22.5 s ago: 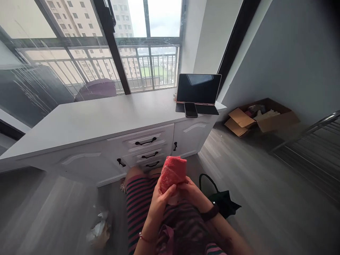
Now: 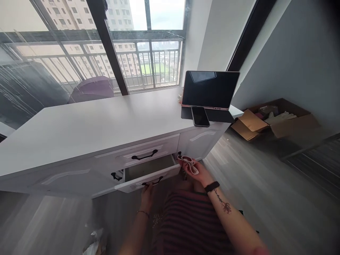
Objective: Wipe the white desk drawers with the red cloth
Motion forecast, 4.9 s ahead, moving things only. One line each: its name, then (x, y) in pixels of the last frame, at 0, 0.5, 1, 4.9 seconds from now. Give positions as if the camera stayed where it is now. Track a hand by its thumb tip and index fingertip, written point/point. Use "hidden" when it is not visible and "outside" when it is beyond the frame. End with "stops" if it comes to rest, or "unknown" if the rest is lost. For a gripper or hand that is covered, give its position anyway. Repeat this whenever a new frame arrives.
red cloth: (188, 165) (192, 164) (186, 185) (154, 206)
right hand: (189, 162)/(187, 159) (193, 170)/(192, 168) (187, 190)/(185, 178) (157, 190)/(155, 184)

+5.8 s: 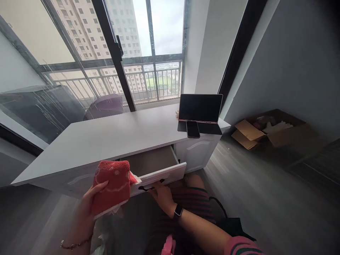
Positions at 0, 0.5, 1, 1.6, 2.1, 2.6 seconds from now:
red cloth: (112, 186) (154, 162) (172, 176) (168, 162) (162, 160) (157, 158)
white drawer with black handle: (151, 183) (153, 200) stops
left hand: (110, 183)/(111, 178) (154, 168)/(155, 166) (166, 189)/(175, 186) (165, 168)/(172, 166) unknown
right hand: (149, 190)/(150, 188) (152, 208)/(152, 207) (153, 210)/(150, 206) (153, 214)/(150, 210) (155, 215)/(150, 210) (154, 213)/(149, 208)

